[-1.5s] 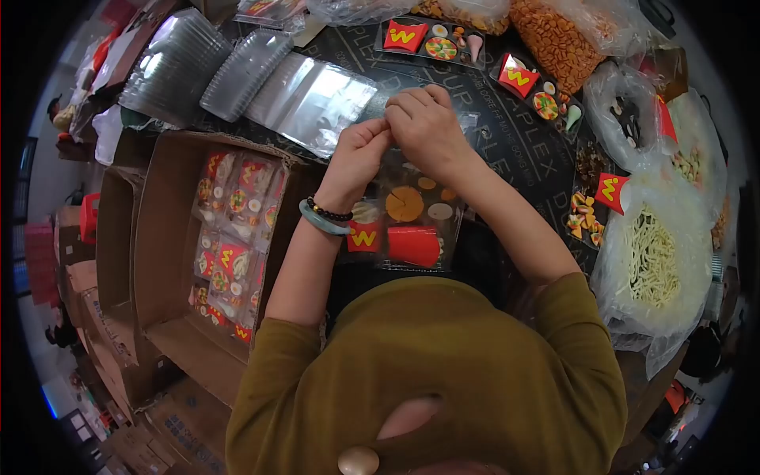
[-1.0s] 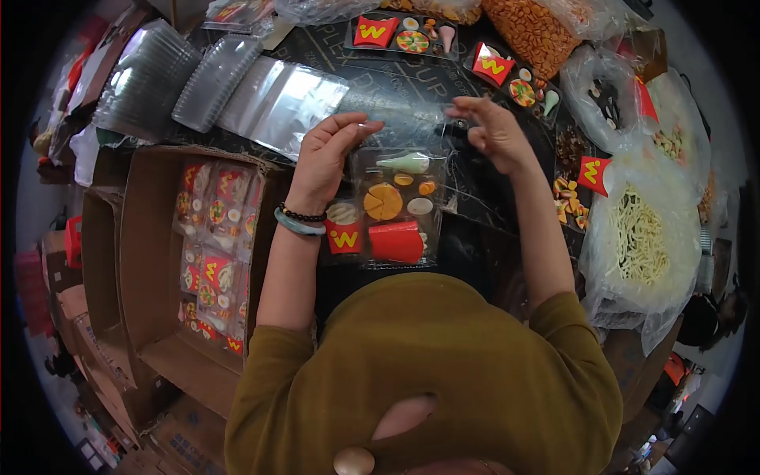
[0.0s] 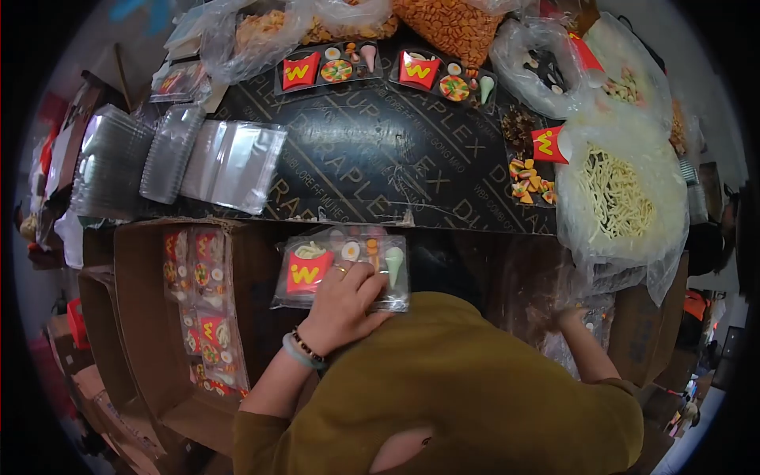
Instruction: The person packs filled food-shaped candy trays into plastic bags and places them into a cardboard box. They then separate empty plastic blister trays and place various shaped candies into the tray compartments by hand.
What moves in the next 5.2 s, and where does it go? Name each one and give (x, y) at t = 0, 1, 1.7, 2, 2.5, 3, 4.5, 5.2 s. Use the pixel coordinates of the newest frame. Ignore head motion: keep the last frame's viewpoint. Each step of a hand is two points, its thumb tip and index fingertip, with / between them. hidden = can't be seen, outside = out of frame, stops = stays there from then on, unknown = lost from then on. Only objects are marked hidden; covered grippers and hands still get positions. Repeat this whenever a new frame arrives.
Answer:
bagged candy tray with green cone: (342, 271) (352, 273) (369, 261) stops
candy tray with green cone: (444, 80) (414, 142) (414, 135) (411, 135) (411, 135) (411, 135) (396, 141) (384, 146)
clear plastic tray lid: hidden hidden hidden (172, 143) (178, 141) (176, 138) (392, 140) (380, 146)
left hand: (384, 310)/(384, 280) (310, 279)/(271, 240) (284, 231)/(248, 207) (171, 151)/(156, 154) (178, 155)/(171, 168) (157, 159)/(156, 150) (297, 158)/(273, 136) (254, 175)/(254, 171)
right hand: (534, 318)/(538, 319) (427, 182)/(431, 109) (456, 179)/(456, 151) (458, 179)/(455, 149) (467, 193)/(471, 161) (466, 196)/(469, 169) (386, 175)/(374, 124) (374, 182)/(363, 127)

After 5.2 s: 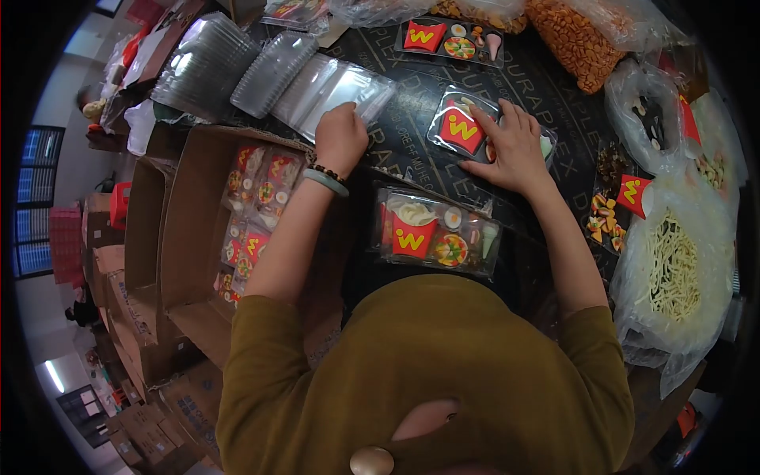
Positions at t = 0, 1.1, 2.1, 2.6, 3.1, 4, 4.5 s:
candy tray with green cone: (487, 133) (469, 128) (449, 130) (443, 130) (436, 133) (424, 122) (436, 130)
clear plastic bag: (342, 100) (342, 100) (346, 98) (347, 102) (346, 100) (390, 111) (435, 130)
clear plastic tray lid: (484, 131) (469, 125) (447, 127) (441, 127) (435, 130) hidden hidden
left hand: (354, 115)/(355, 111) (341, 112)/(337, 92) (351, 119)/(349, 105) (344, 109)/(346, 95) (368, 124)/(369, 95) (380, 154)/(411, 102) (473, 206)/(533, 173)
right hand: (467, 162)/(474, 107) (455, 163)/(456, 103) (436, 169)/(433, 102) (429, 169)/(426, 101) (425, 174)/(418, 103) (448, 139)/(481, 89) (485, 169)/(493, 139)

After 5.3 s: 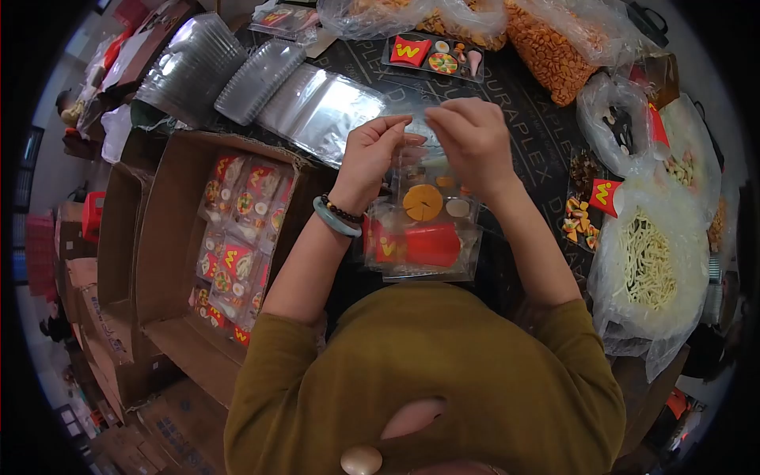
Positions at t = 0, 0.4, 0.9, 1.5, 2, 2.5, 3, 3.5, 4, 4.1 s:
candy tray with green cone: (432, 214) (438, 221) (438, 221) (432, 220) (428, 226) (335, 184) (264, 181) (410, 248) stops
clear plastic bag: (432, 202) (438, 209) (439, 210) (433, 209) (428, 224) (335, 184) (264, 181) (410, 248) stops
clear plastic bag: hidden hidden hidden hidden hidden (411, 274) (413, 264) (534, 181) (399, 163) (388, 163)
left hand: (402, 125)/(414, 123) (408, 134)/(419, 129) (409, 132)/(421, 126) (394, 142)/(406, 135) (354, 156)/(377, 147) (267, 165)/(272, 148) (198, 172)/(202, 158) (438, 282)/(448, 254) (328, 91)/(345, 98) (352, 105)/(342, 96)
right hand: (437, 128)/(433, 111) (428, 98)/(429, 99) (425, 138)/(421, 120) (489, 130)/(486, 116) (483, 183)/(480, 185) (452, 250)/(455, 222) (470, 288)/(443, 271) (588, 157)/(583, 141) (440, 140)/(425, 141) (427, 139)/(414, 141)

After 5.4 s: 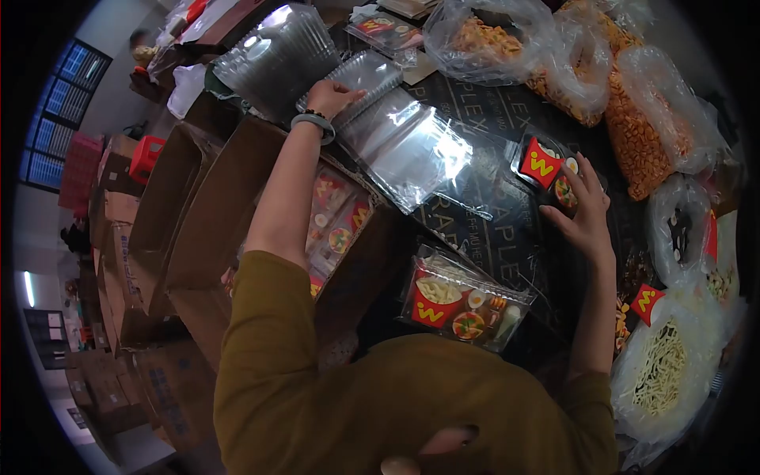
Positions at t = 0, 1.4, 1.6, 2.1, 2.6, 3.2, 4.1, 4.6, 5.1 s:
candy tray with pink cone: (558, 176) (561, 179) (561, 179) (561, 179) (556, 177) (557, 177) (564, 189) (563, 190) (567, 213)
clear plastic bag: (416, 157) (425, 161) (428, 160) (470, 172) (470, 172) (470, 172) (451, 192) (455, 182) (473, 161)
clear plastic tray lid: (360, 83) (359, 87) (359, 84) (562, 145) (560, 174) (561, 176) (566, 192) (566, 194) (570, 217)
left hand: (363, 95)/(348, 98) (356, 100)/(347, 93) (347, 104)/(353, 94) (520, 125)/(537, 115) (530, 149)/(531, 122) (536, 172)/(531, 140) (478, 218)/(496, 206) (462, 210)/(478, 197) (464, 183)/(482, 166)
right hand: (547, 211)/(566, 165) (455, 211)/(456, 173) (454, 211)/(456, 172) (638, 172)/(640, 162) (555, 219)/(574, 157) (551, 212)/(567, 157) (539, 210)/(572, 167) (539, 210)/(573, 169) (553, 241)/(578, 191)

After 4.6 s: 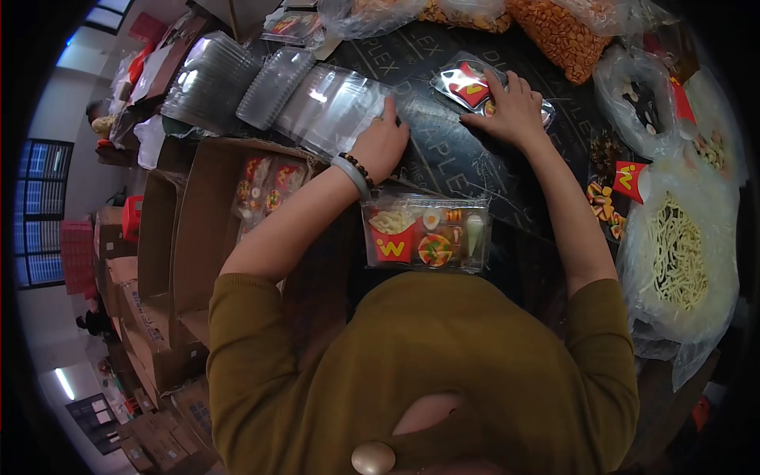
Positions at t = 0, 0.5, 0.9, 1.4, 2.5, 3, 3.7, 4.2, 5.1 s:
candy tray with pink cone: (490, 95) (496, 111) (490, 155) (481, 145) (515, 153) (432, 201) (429, 212) (438, 211) (438, 225)
clear plastic bag: (350, 113) (360, 90) (364, 95) (389, 106) hidden (390, 190) (383, 191) (403, 193) (420, 227)
clear plastic tray lid: (490, 95) (495, 111) (489, 152) (480, 144) hidden hidden hidden hidden hidden
left hand: (389, 143)/(401, 126) (382, 119)/(392, 98) (397, 121)/(407, 99) (421, 161)/(461, 121) (455, 125)/(546, 97) (387, 106)/(399, 105) (394, 129)/(412, 118) (385, 134)/(398, 122) (404, 185)/(403, 171)
right hand: (469, 119)/(489, 71) (488, 140)/(493, 83) (488, 186)/(475, 122) (464, 172)/(469, 113) (517, 125)/(522, 107) (445, 93)/(448, 84) (424, 120)/(410, 104) (538, 53)/(524, 57) (487, 193)/(477, 192)

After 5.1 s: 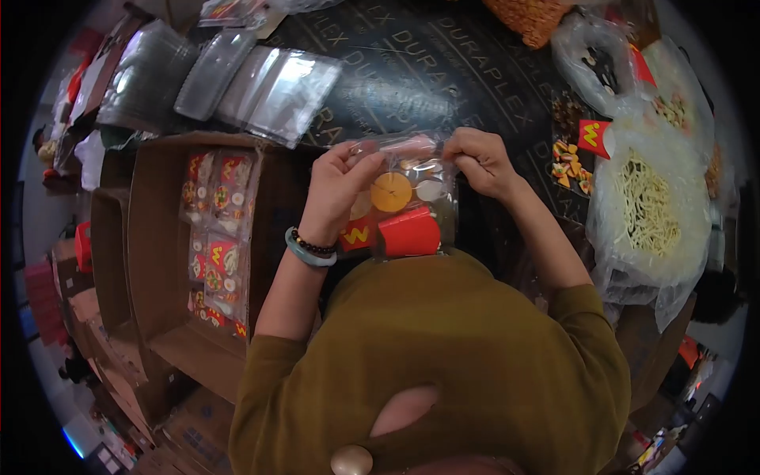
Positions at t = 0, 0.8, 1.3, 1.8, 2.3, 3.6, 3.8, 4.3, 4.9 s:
candy tray with pink cone: (407, 197) (388, 237) (385, 233) (211, 234) (135, 267) hidden hidden hidden hidden
clear plastic bag: (407, 197) (388, 237) (385, 233) (211, 234) (135, 267) hidden hidden hidden hidden
left hand: (368, 157)/(365, 143) (355, 231)/(289, 193) (362, 262)/(310, 214) (137, 294)/(134, 218) (122, 279)/(123, 254) (201, 238)/(183, 242) (193, 235)/(175, 239) (102, 145)/(88, 143) (127, 79)/(126, 90)
right hand: (459, 157)/(449, 157) (534, 260)/(545, 242) (438, 199)/(418, 197) (285, 155)/(275, 164) (168, 256)/(163, 220) (296, 164)/(289, 148) (324, 154)/(313, 137) (268, 88)/(257, 78) (155, 82)/(151, 75)

